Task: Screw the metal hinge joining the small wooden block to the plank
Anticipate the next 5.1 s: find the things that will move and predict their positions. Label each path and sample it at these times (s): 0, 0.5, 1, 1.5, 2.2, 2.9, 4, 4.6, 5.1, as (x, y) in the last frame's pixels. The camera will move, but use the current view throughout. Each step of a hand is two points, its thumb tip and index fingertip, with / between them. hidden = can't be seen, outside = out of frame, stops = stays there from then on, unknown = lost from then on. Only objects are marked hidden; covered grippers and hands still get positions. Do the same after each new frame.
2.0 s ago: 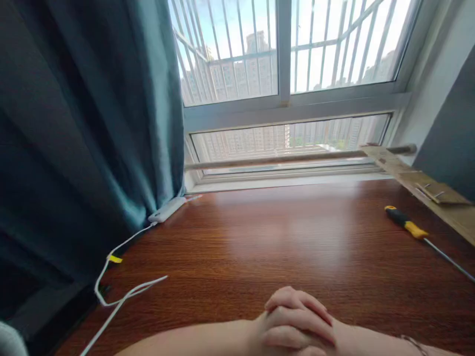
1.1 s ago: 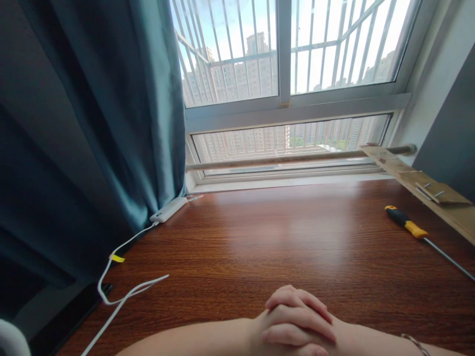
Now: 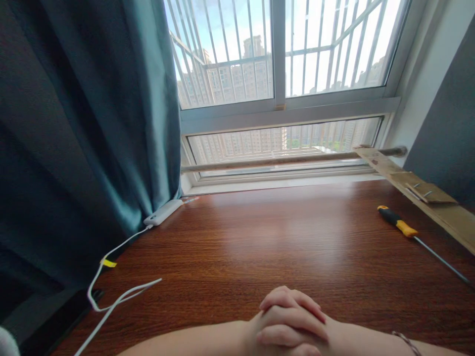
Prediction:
left hand: (283, 294)/(276, 284) (283, 297)/(267, 286) (283, 293)/(272, 285) (285, 296)/(271, 286) (285, 288)/(276, 285) (287, 288)/(275, 285) (288, 285)/(281, 283) (286, 285)/(279, 282) (283, 291)/(276, 282)
right hand: (288, 301)/(318, 317) (287, 346)/(271, 340) (289, 297)/(316, 335) (288, 299)/(317, 339) (286, 306)/(294, 355) (282, 306)/(319, 322) (287, 317)/(280, 348) (289, 308)/(273, 331) (284, 298)/(320, 314)

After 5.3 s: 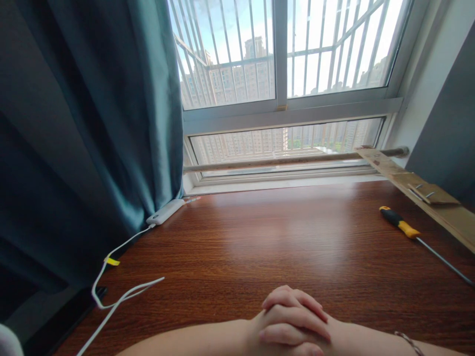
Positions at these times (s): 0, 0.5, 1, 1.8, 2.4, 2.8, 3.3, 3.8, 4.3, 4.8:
left hand: (288, 290)/(270, 285) (290, 287)/(280, 282) (289, 287)/(279, 283) (283, 294)/(270, 290) (286, 290)/(272, 286) (285, 289)/(279, 285) (284, 289)/(273, 285) (285, 289)/(272, 285) (285, 291)/(274, 286) (288, 297)/(287, 292)
right hand: (286, 303)/(323, 319) (287, 337)/outside (287, 320)/(280, 333) (298, 298)/(310, 341) (297, 305)/(319, 333) (292, 309)/(311, 341) (296, 301)/(314, 337) (297, 300)/(319, 337) (295, 317)/(308, 345) (300, 305)/(310, 320)

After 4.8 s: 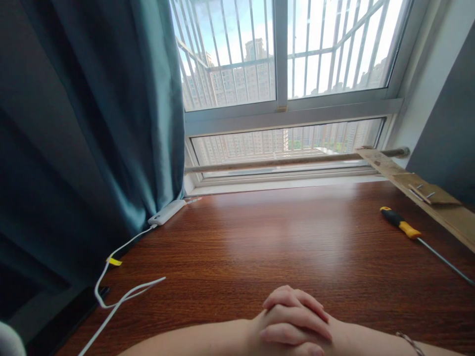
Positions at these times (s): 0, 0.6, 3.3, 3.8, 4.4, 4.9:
long wooden plank: (431, 206) (431, 206) hidden hidden (337, 213) (300, 219)
small wooden block with metal hinge: (433, 194) (433, 194) hidden hidden (331, 191) (296, 198)
left hand: (289, 298)/(288, 293) (288, 302)/(287, 294) (422, 286)/(419, 307) outside/(462, 256) (367, 272)/(350, 242) (312, 279)/(307, 248)
right hand: (301, 306)/(311, 321) (298, 317)/(291, 323) unknown

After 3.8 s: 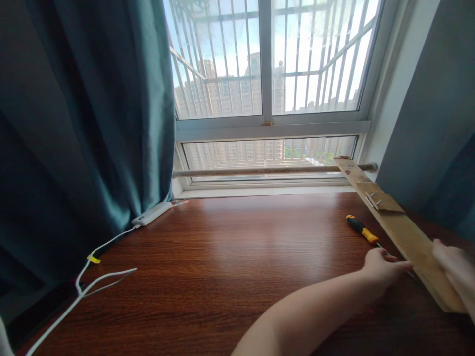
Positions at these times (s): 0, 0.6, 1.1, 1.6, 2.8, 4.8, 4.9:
long wooden plank: hidden (304, 219) (270, 223) stops
small wooden block with metal hinge: hidden (299, 199) (267, 204) (267, 206) (268, 209) (248, 215) (247, 216)
black and yellow screwdriver: (370, 236) (370, 236) (370, 236) (370, 236) (370, 236) (332, 170) (327, 173)
left hand: (426, 271)/(402, 259) (313, 269)/(309, 245) (268, 275)/(271, 249) (269, 275)/(272, 251) (265, 257)/(256, 230) (252, 216)/(252, 213) (252, 216)/(252, 213)

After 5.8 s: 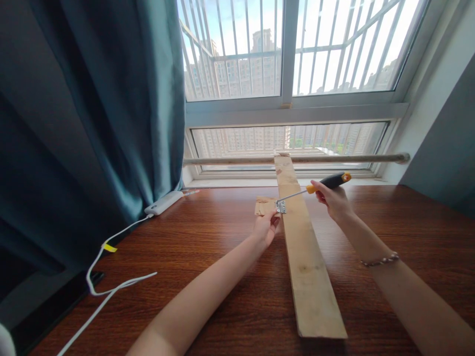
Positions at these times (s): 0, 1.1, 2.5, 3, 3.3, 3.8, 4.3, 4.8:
right hand: (312, 182)/(318, 189) (311, 185)/(315, 184) (310, 188)/(314, 176) (307, 184)/(311, 186) (313, 180)/(317, 185) (310, 183)/(313, 184) (313, 194)/(310, 184) (307, 184)/(311, 185)

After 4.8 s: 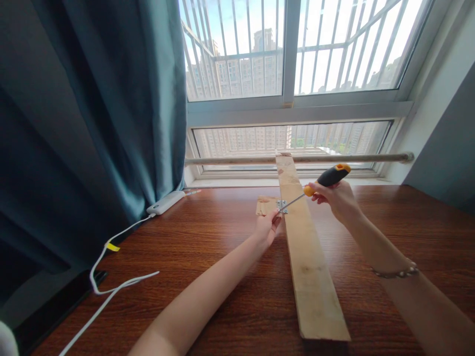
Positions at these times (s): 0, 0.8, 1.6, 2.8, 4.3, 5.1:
black and yellow screwdriver: (312, 189) (312, 190) (352, 183) hidden (313, 184) (310, 186)
right hand: (309, 184)/(313, 185) (313, 191)/(311, 187) (349, 165)/(350, 173) unknown

